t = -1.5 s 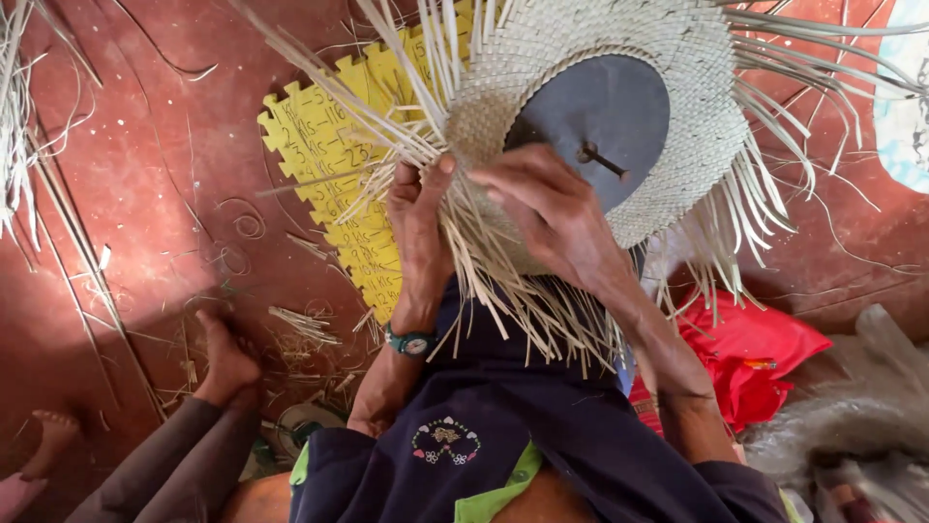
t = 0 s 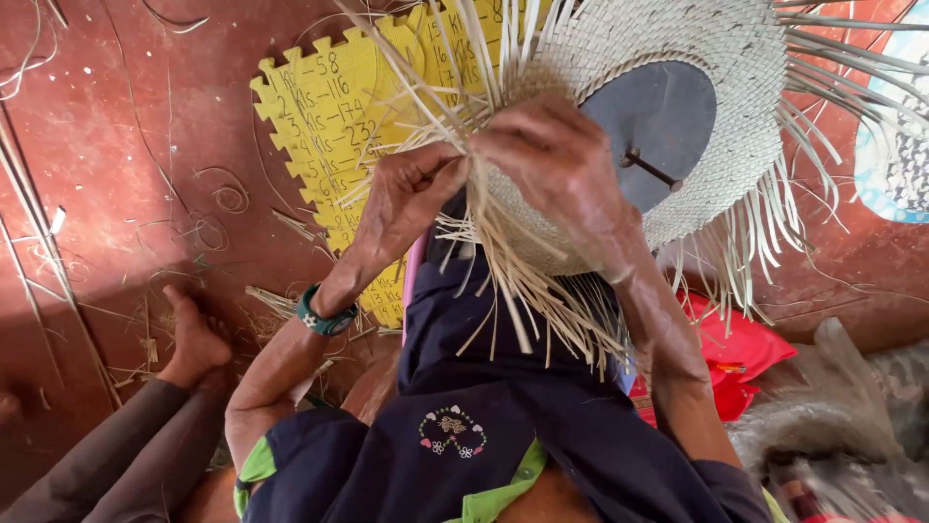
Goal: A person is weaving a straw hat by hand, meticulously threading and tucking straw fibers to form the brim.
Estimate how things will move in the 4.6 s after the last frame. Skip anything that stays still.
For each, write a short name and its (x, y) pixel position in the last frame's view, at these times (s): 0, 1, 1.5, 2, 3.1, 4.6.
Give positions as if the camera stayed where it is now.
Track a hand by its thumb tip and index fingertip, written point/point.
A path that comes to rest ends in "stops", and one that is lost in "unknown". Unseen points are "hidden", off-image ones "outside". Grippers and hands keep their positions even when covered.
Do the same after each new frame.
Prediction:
left hand: (466, 167)/(471, 190) (474, 175)/(477, 177) (467, 168)/(477, 176) (471, 162)/(475, 156) (468, 143)/(483, 163) (486, 151)/(497, 153)
right hand: (481, 135)/(483, 144) (469, 156)/(480, 147) (472, 146)/(478, 151) (482, 151)/(475, 161) (487, 130)/(488, 137) (476, 120)/(490, 131)

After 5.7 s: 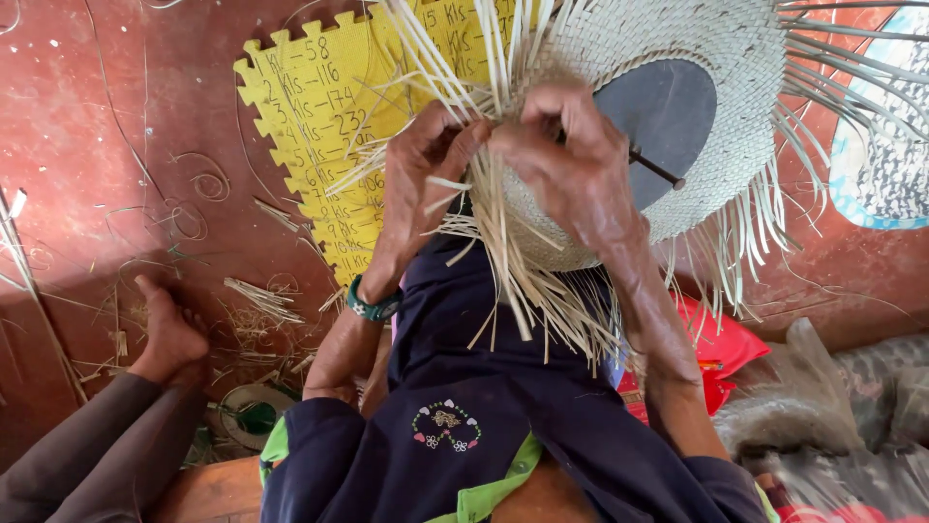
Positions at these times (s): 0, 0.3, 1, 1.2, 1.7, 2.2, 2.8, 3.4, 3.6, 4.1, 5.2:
left hand: (484, 131)/(481, 136) (494, 132)/(502, 120) (479, 140)/(496, 117) (495, 137)/(499, 107) (504, 129)/(511, 127) (504, 131)/(493, 114) (501, 128)/(487, 140) (464, 150)/(459, 167) (463, 143)/(463, 166) (467, 152)/(481, 146) (463, 164)/(477, 139)
right hand: (501, 126)/(514, 135) (525, 115)/(525, 126) (509, 118)/(511, 92) (506, 105)/(510, 98) (525, 218)/(517, 212) (537, 162)/(521, 130) (456, 207)/(434, 203) (530, 142)/(528, 116) (497, 134)/(490, 116) (480, 128)/(482, 123) (478, 132)/(478, 128)

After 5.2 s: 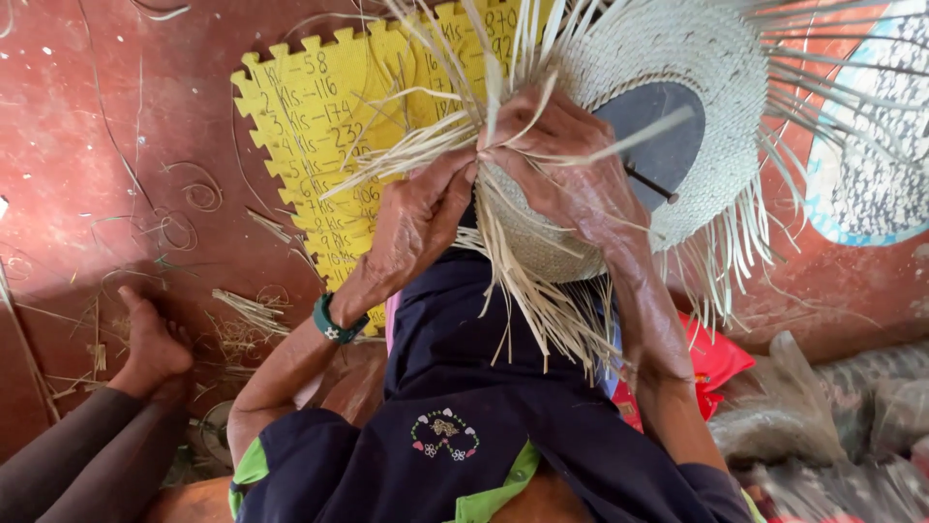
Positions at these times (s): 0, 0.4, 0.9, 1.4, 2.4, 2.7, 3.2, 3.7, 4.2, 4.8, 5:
woven straw hat with gray center disc: (623, 145) (613, 158) (617, 165) (630, 151) (636, 120) stops
left hand: (471, 174)/(484, 151) (470, 155)/(481, 147) (476, 163)/(482, 165) (476, 149)/(487, 153) (499, 149)/(498, 149) (494, 137)/(501, 132) (496, 134)/(501, 140) (490, 136)/(503, 134) (489, 130)/(491, 134) (485, 139)/(486, 148) (489, 125)/(488, 142)
right hand: (486, 145)/(486, 140) (484, 151)/(471, 149) (477, 148)/(471, 152) (500, 166)/(493, 163) (518, 132)/(516, 123) (513, 150)/(505, 138) (521, 119)/(504, 124) (510, 145)/(498, 138) (500, 130)/(497, 132) (519, 151)/(519, 150) (514, 166)/(503, 157)

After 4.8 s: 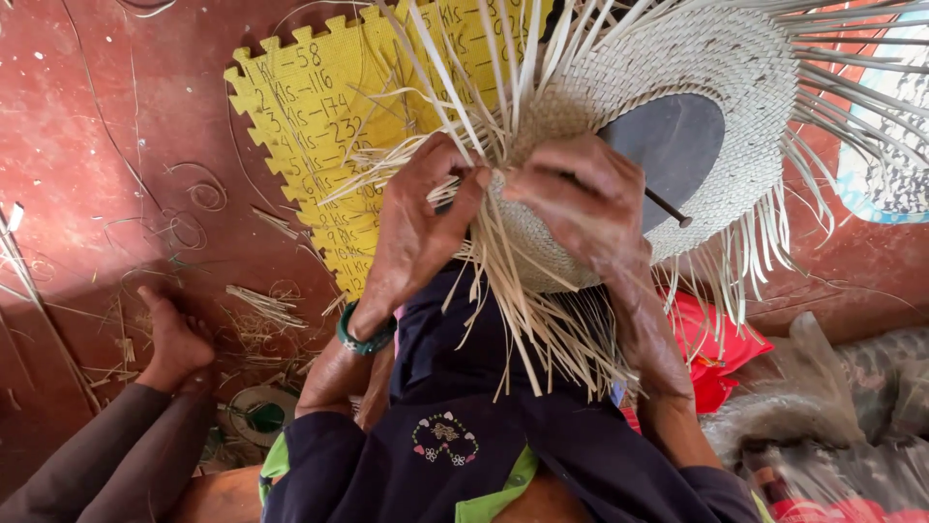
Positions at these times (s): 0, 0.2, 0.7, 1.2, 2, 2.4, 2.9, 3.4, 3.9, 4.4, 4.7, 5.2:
left hand: (480, 175)/(481, 184) (483, 163)/(483, 177) (495, 166)/(490, 162) (493, 167)/(491, 167) (498, 158)/(501, 130) (488, 162)/(500, 169) (512, 168)/(507, 176) (516, 162)/(504, 144) (509, 169)/(515, 147) (497, 186)/(463, 167) (470, 177)/(463, 200) (471, 186)/(479, 197)
right hand: (518, 183)/(517, 181) (511, 203)/(499, 195) (513, 145)/(527, 126) (510, 167)/(525, 176) (557, 131)/(561, 118) (503, 157)/(528, 138) (535, 208)/(518, 189) (538, 173)/(519, 153) (536, 159)/(519, 158) (425, 281)/(413, 276) (538, 215)/(524, 209) (506, 168)/(498, 171)

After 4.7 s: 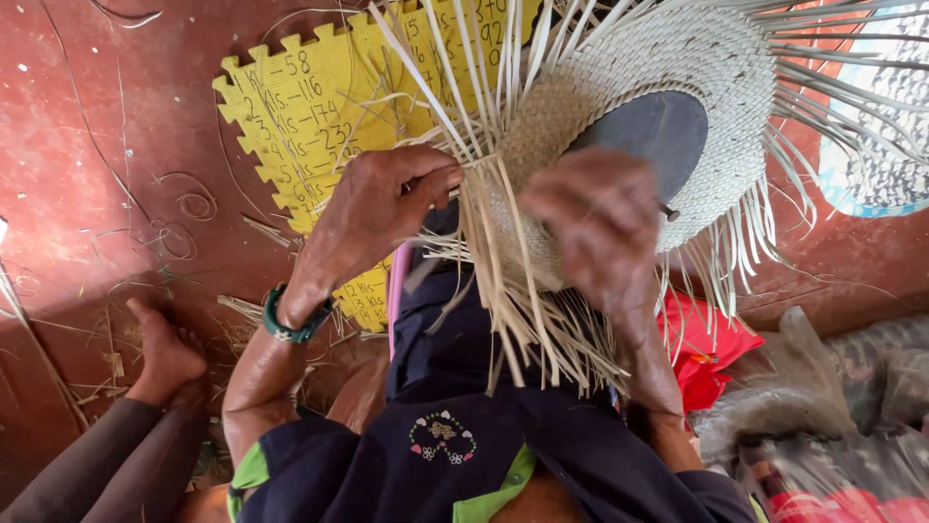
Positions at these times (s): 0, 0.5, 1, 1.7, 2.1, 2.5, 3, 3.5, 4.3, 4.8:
left hand: (461, 176)/(455, 199) (462, 185)/(470, 195) (462, 189)/(468, 209) (460, 172)/(475, 174) (461, 175)/(462, 174) (457, 164)/(467, 173) (475, 166)/(475, 168) (483, 163)/(496, 161) (495, 160)/(495, 140) (491, 157)/(491, 154)
right hand: (528, 210)/(515, 205) (496, 166)/(488, 169) (477, 179)/(474, 142) (467, 178)/(478, 178) (483, 153)/(479, 143) (498, 173)/(479, 177) (490, 154)/(498, 137) (519, 145)/(506, 145) (511, 130)/(519, 130) (508, 137)/(516, 111)

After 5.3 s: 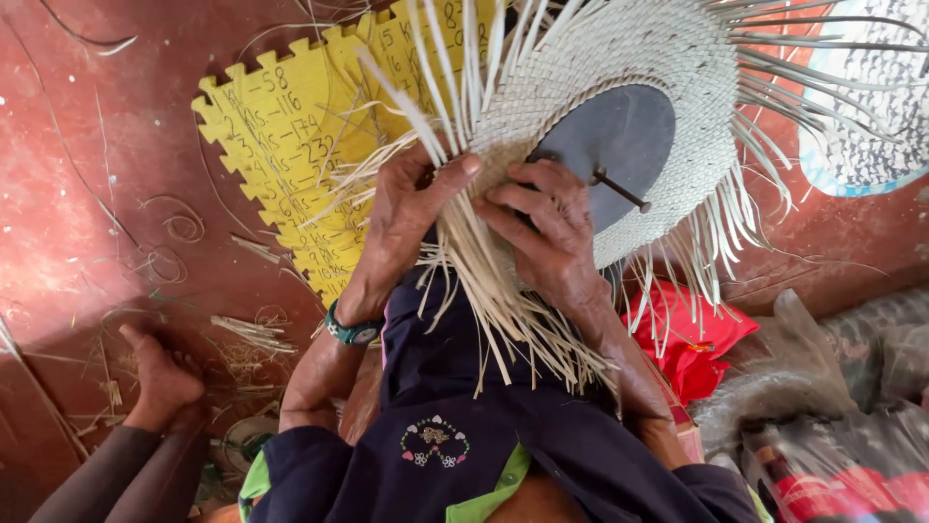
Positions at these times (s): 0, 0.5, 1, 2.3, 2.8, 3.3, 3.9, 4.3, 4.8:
woven straw hat with gray center disc: (598, 147) (635, 132) (610, 143) (596, 147) (582, 150) (577, 153) (584, 150) (592, 149) (591, 150)
left hand: (481, 161)/(486, 148) (475, 149)/(473, 164) (467, 162)/(470, 156) (436, 170)/(440, 193) (437, 178)/(437, 190) (434, 181)/(440, 190) (439, 160)/(459, 164) (447, 165)/(450, 170) (442, 160)/(439, 179)
right hand: (493, 217)/(474, 207) (510, 160)/(501, 119) (508, 164)/(488, 152) (474, 155)/(468, 149) (440, 170)/(435, 163) (440, 153)/(442, 141) (459, 187)/(445, 180) (466, 141)/(464, 123) (467, 168)/(457, 157)

